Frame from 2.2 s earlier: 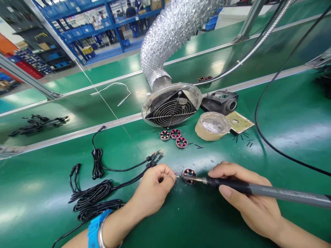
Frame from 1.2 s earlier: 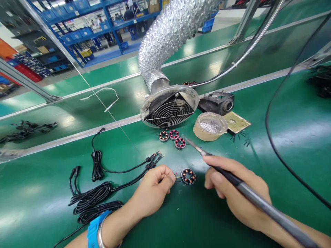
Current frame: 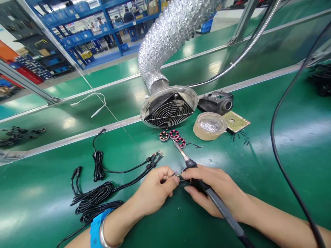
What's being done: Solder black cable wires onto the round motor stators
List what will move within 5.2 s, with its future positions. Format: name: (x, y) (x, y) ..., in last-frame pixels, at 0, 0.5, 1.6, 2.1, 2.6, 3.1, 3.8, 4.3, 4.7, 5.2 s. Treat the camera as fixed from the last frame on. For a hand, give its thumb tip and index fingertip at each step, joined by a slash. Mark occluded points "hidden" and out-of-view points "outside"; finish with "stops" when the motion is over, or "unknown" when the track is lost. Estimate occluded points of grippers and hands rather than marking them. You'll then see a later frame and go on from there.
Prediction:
soldering iron: (211, 194) (213, 189) (256, 194) (260, 198) (281, 179) (213, 181) (199, 192) (218, 162) (197, 165) (198, 163)
round stator with copper coils: (184, 177) (187, 174) (189, 173) (189, 173) (189, 173) (189, 173) (181, 194) (203, 204) stops
round stator with red coils: (180, 143) (180, 143) (180, 143) (180, 143) (180, 143) (180, 143) (180, 143) (180, 143) (184, 153) (187, 160)
small stator with orange coils: (193, 84) (193, 84) (193, 84) (193, 84) (193, 84) (193, 84) (193, 84) (193, 84) (193, 84) (165, 120)
round stator with red coils: (199, 83) (199, 83) (199, 83) (199, 83) (199, 83) (199, 83) (199, 83) (199, 83) (199, 83) (172, 117)
bundled black cable: (99, 211) (106, 210) (110, 209) (111, 209) (110, 211) (100, 216) (107, 219) (117, 231) stops
left hand: (184, 176)/(172, 186) (184, 172)/(170, 183) (183, 172)/(171, 182) (182, 173)/(172, 182) (183, 172)/(173, 183) (177, 178)/(173, 183) (180, 209)/(189, 197) (169, 139)/(173, 130) (148, 135)/(155, 132) (120, 108)/(117, 105)
right hand: (191, 182)/(181, 179) (192, 173)/(183, 169) (224, 185)/(216, 181) (228, 190)/(219, 185) (245, 163)/(240, 151) (197, 175)/(190, 172) (190, 178)/(182, 184) (202, 151)/(198, 147) (188, 156)/(181, 147) (192, 167)/(183, 151)

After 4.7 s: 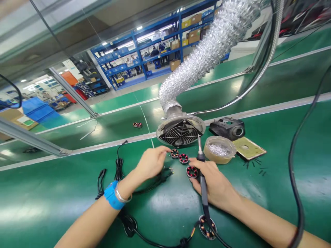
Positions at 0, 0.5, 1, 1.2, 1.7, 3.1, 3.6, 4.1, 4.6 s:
soldering iron: (203, 185) (203, 182) (207, 188) (208, 193) (205, 199) (206, 198) (205, 197) (207, 196) (207, 195)
round stator with red coils: (192, 172) (194, 178) (195, 179) (196, 187) (194, 191) (194, 191) (194, 191) (195, 190) (196, 189)
small stator with orange coils: (136, 125) (150, 139) (163, 153) (161, 154) stops
round stator with red coils: (140, 125) (157, 141) (170, 152) stops
thin silver solder wire: (142, 112) (142, 112) (142, 112) (142, 112) (135, 107) (151, 117) (146, 119) (146, 114) (154, 105)
left hand: (162, 150)/(168, 149) (141, 124)/(139, 122) (169, 155)/(164, 146) (156, 155)/(159, 153) (188, 190)/(181, 194) (189, 189)/(182, 193) (188, 190)/(182, 190) (192, 199)/(182, 198) (182, 200)/(178, 206)
right hand: (196, 175)/(189, 165) (198, 186)/(190, 168) (204, 188)/(192, 173) (202, 192)/(192, 180) (200, 196)/(189, 185) (201, 198)/(190, 183) (200, 198)/(190, 184) (198, 196)/(191, 179) (198, 191)/(189, 177)

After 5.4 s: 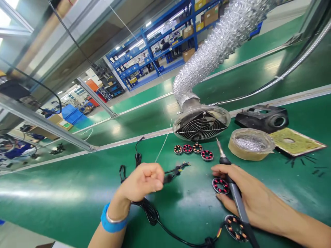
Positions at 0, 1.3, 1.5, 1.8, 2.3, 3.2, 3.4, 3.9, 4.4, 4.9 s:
soldering iron: (234, 192) (241, 191) (241, 192) (241, 193) (240, 195) (250, 189) (260, 186) (241, 189) (274, 191) (273, 191)
round stator with red coils: (221, 185) (212, 183) (212, 187) (213, 187) (215, 187) (219, 184) stops
thin silver solder wire: (170, 123) (156, 107) stops
left hand: (166, 185)/(156, 185) (209, 176)/(211, 194) (210, 180)/(210, 194) (206, 177)/(206, 188) (208, 178)/(205, 191) (206, 173)/(200, 179) (202, 174)/(200, 177) (201, 174)/(199, 179) stops
right hand: (221, 188)/(213, 172) (216, 181)/(211, 172) (215, 185)/(210, 172) (212, 182)/(211, 172) (214, 188)/(208, 181) (225, 173)/(213, 163) (229, 172)/(215, 161) (213, 174)/(204, 169) (239, 183)/(224, 172) (242, 185)/(229, 181)

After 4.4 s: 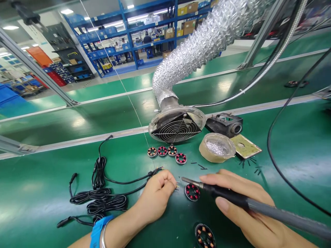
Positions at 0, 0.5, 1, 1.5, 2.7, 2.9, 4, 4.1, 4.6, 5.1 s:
soldering iron: (247, 203) (245, 203) (244, 214) (249, 215) (247, 220) (233, 210) (242, 230) (243, 230) (243, 223) (208, 209)
left hand: (175, 182)/(173, 188) (175, 182)/(173, 188) (176, 182)/(172, 189) (177, 182)/(172, 190) (179, 181)/(172, 190) (180, 181)/(173, 191) (177, 183)/(174, 192) (177, 183)/(174, 192) (177, 184)/(173, 192) (180, 184)/(174, 196)
right hand: (214, 194)/(201, 183) (216, 195)/(205, 192) (217, 202)/(203, 198) (221, 202)/(206, 197) (221, 207)/(204, 196) (208, 195)/(195, 182) (220, 214)/(200, 204) (220, 213)/(200, 204) (218, 207)/(200, 193) (189, 186)/(178, 187)

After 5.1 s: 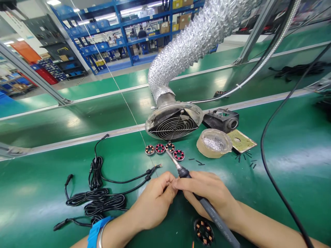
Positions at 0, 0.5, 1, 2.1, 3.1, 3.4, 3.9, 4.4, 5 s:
soldering iron: (206, 205) (208, 204) (208, 195) (247, 203) (250, 211) (212, 206) (210, 213) (207, 207) (206, 202)
right hand: (187, 182)/(176, 185) (188, 184)/(179, 184) (187, 182)/(178, 176) (219, 198)/(206, 193) (217, 194)/(203, 180) (190, 183)/(179, 183) (190, 193)/(179, 191) (187, 192)/(178, 187) (189, 186)/(177, 181)

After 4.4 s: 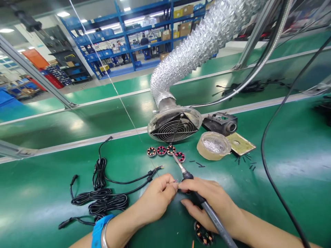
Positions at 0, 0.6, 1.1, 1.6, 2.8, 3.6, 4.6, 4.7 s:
soldering iron: (206, 206) (205, 201) (249, 211) (246, 212) (293, 209) (198, 192) (205, 193) (202, 195)
bundled black cable: (109, 204) (111, 204) (111, 204) (111, 202) (108, 205) (122, 206) (123, 200) (121, 200)
right hand: (187, 192)/(178, 187) (189, 186)/(177, 181) (222, 203)/(207, 198) (224, 207)/(208, 202) (257, 193)/(242, 177) (188, 184)/(177, 175) (191, 184)/(183, 177) (188, 183)/(179, 183)

